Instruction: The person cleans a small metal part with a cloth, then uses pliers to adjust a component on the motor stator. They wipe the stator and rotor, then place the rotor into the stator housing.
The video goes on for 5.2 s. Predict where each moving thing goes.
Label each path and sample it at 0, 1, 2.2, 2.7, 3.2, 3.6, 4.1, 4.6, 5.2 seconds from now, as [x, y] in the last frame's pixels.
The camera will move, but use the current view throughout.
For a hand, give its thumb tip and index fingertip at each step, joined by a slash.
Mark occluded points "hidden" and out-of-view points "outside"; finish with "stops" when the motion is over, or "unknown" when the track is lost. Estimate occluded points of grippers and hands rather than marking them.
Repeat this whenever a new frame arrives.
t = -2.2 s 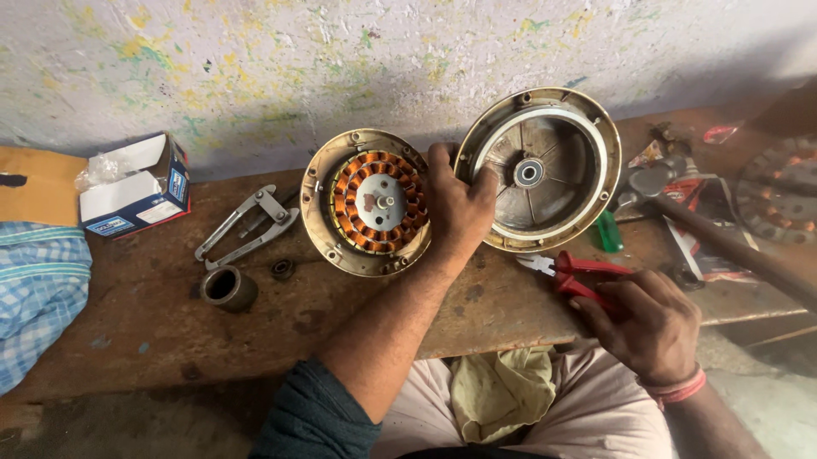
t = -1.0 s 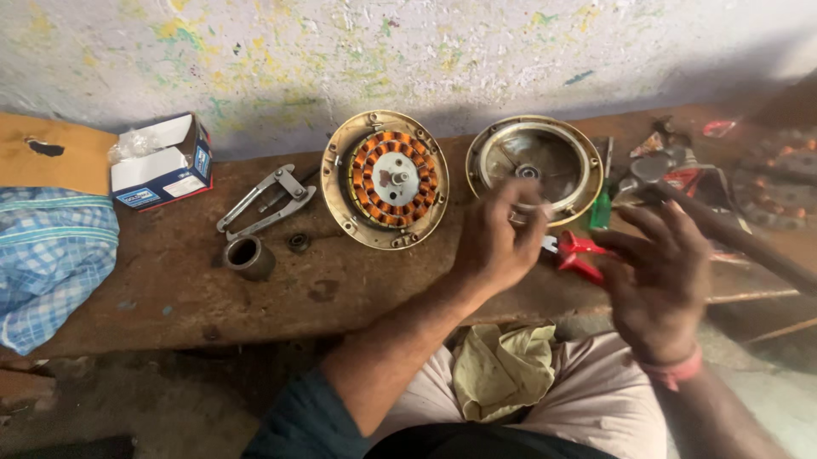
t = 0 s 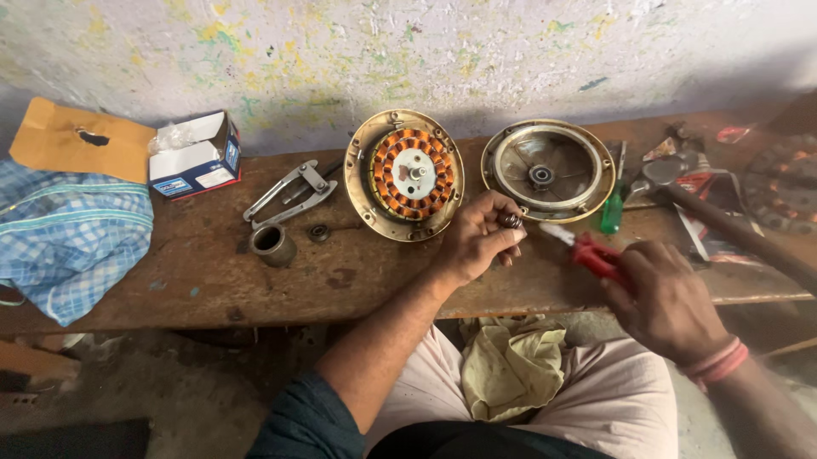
red-handled pliers: [590, 254] [541, 281] [540, 286] [532, 286] [546, 285] [548, 285] [560, 274] stops
left hand: [519, 232]/[515, 218] [510, 234]/[522, 211] [498, 223]/[511, 214] [507, 234]/[509, 219] [510, 240]/[511, 225] stops
right hand: [608, 282]/[616, 263] [564, 301]/[534, 306] [583, 320]/[530, 313] [562, 315]/[524, 313] [575, 312]/[548, 317] [571, 316]/[540, 306] [593, 306]/[552, 296] [581, 299]/[558, 299] [574, 300]/[559, 308]

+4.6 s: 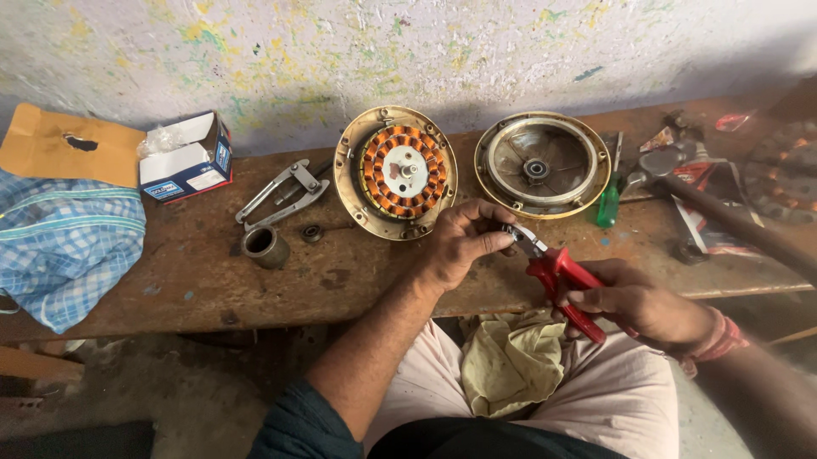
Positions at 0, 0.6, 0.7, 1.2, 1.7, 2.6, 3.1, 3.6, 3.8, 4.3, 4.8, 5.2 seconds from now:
red-handled pliers: [554, 270] [556, 269] [554, 270] [588, 260] [572, 241] [616, 244] stops
right hand: [578, 295]/[555, 295] [571, 296]/[556, 304] [570, 296]/[556, 303] [592, 292]/[599, 266] [576, 263]/[581, 235] [528, 238]/[528, 237] [532, 234]/[534, 232] [526, 236]/[529, 232] stops

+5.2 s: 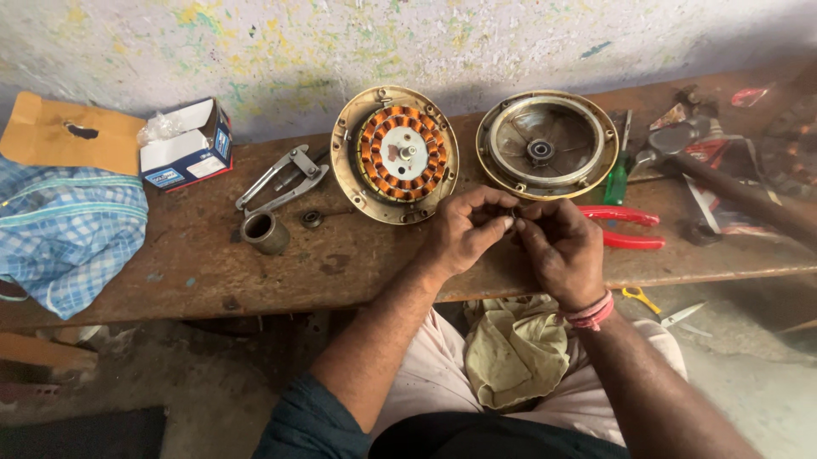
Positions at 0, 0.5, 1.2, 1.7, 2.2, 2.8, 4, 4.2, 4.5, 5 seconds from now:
cream fan motor cover with rotor ring: [548, 145] [548, 145] [548, 145] [548, 145] [548, 145] [548, 145] [548, 145] [545, 146] [570, 124] [444, 106]
small metal coil spring: [514, 217] [515, 216] hidden hidden hidden hidden [225, 236] stops
left hand: [507, 222]/[514, 205] [509, 222]/[515, 208] [218, 166]/[210, 165] [436, 198]/[436, 190] [439, 199]/[440, 195] [234, 177]/[229, 179] [481, 216]/[495, 177] [508, 188]/[529, 169] [554, 149]/[555, 131] [394, 106]/[400, 84]
right hand: [523, 222]/[527, 217] [523, 220]/[525, 215] [528, 223]/[530, 219] [528, 223]/[527, 218] [525, 225]/[524, 222] [522, 230]/[521, 226] [488, 283]/[508, 278] [487, 276]/[509, 275] [493, 243]/[502, 236] [526, 163]/[515, 129]

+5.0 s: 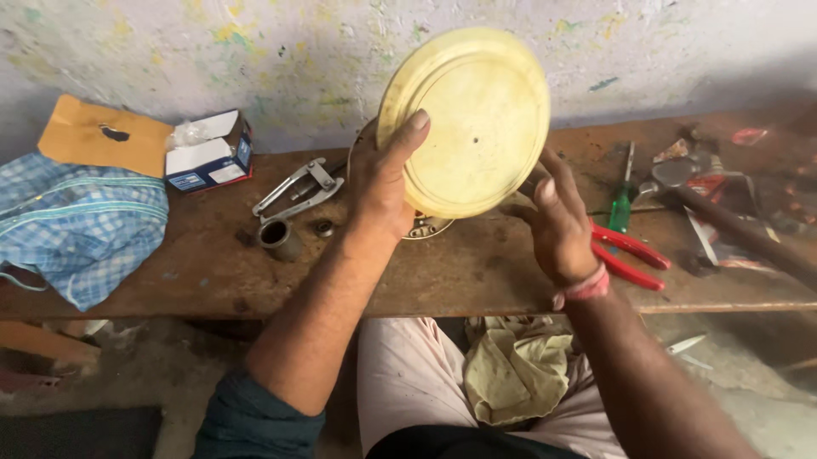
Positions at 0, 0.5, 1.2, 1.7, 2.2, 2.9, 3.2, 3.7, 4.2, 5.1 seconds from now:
cream fan motor cover with rotor ring: [466, 124] [425, 157] [420, 162] [420, 166] [419, 167] [416, 168] [414, 169] [412, 167] [413, 168] [459, 194]
motor housing with copper stator and shaft: [424, 227] [424, 227] [424, 227] [424, 227] hidden hidden hidden hidden hidden [443, 166]
left hand: [419, 121]/[425, 101] [403, 153]/[379, 151] [401, 155]/[373, 160] [402, 161]/[373, 159] [399, 162]/[360, 157] [399, 160]/[358, 150] [393, 161]/[352, 142] [378, 140]/[356, 150] [375, 153]/[366, 169] [447, 232]/[414, 186]
right hand: [540, 182]/[532, 149] [473, 160]/[471, 149] [466, 164]/[470, 152] [464, 169]/[468, 156] [461, 170]/[468, 155] [453, 176]/[467, 160] [451, 176]/[469, 164] [475, 128]/[470, 133] [470, 120]/[463, 135] [545, 128]/[524, 150]

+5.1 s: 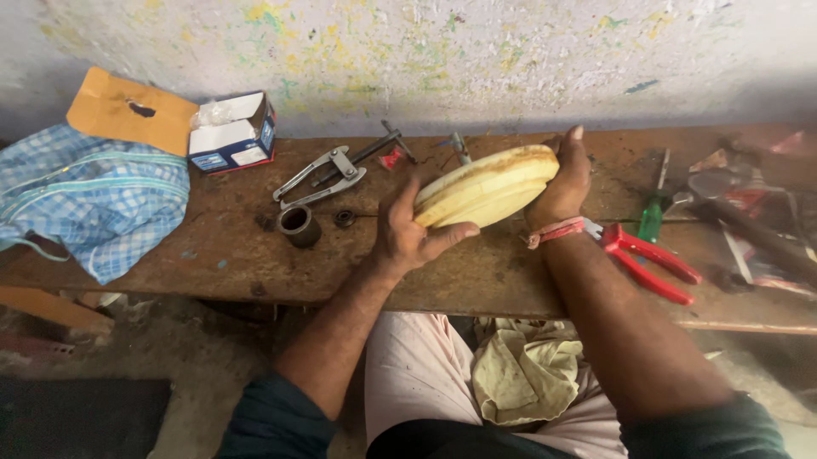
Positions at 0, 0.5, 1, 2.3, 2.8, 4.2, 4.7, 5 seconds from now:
cream fan motor cover with rotor ring: [488, 194] [490, 250] [480, 261] [476, 267] stops
motor housing with copper stator and shaft: [480, 166] [479, 202] [477, 205] [470, 215] stops
left hand: [474, 232]/[443, 184] [455, 243]/[471, 212] [462, 208]/[433, 168] [471, 240]/[426, 172] [469, 238]/[406, 151] [472, 239]/[430, 174] [262, 168]/[258, 159] [262, 223]/[270, 205]
right hand: [581, 131]/[557, 152] [525, 173]/[519, 163] [533, 154]/[532, 142] [452, 191]/[474, 170] [449, 181]/[461, 155] [515, 210]/[534, 194] [518, 227]/[539, 203] [516, 228]/[536, 206]

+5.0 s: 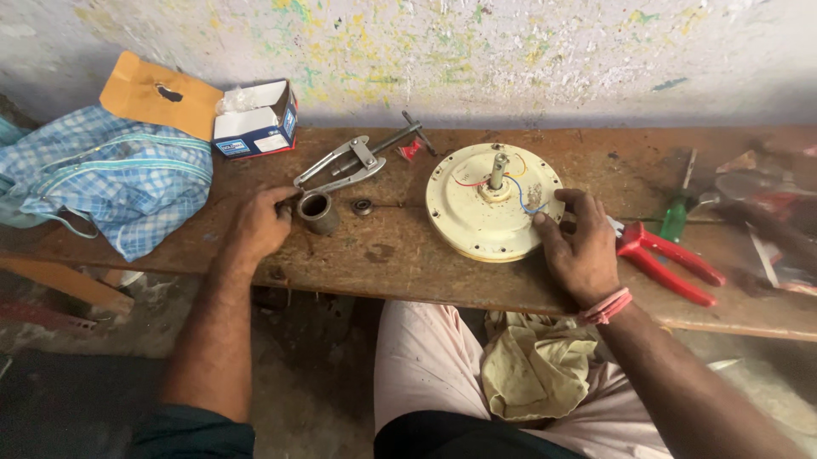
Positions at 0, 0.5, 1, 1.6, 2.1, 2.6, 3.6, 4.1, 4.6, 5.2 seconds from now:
cream fan motor cover with rotor ring: [493, 258] [493, 258] [495, 261] [486, 260] [493, 261] [432, 263] stops
motor housing with copper stator and shaft: [494, 199] [494, 199] [501, 202] [497, 202] [500, 202] [436, 204] stops
small metal coil spring: [283, 208] [367, 204] [471, 200] [405, 198] stops
left hand: [287, 207]/[295, 190] [278, 174]/[274, 163] [479, 208]/[473, 199] [404, 217]/[404, 200] [408, 213]/[410, 184] [386, 197]/[387, 188] [398, 179]/[403, 173] [409, 176]/[415, 169] [404, 149]/[414, 137] [531, 270]/[530, 260]
right hand: [541, 217]/[561, 196] [543, 218]/[564, 197] [522, 238]/[556, 193] [506, 271]/[546, 185] [516, 272]/[549, 183] [459, 271]/[486, 189] [479, 256]/[498, 209] [482, 254]/[499, 210] [486, 251]/[503, 210] [765, 193]/[778, 172]

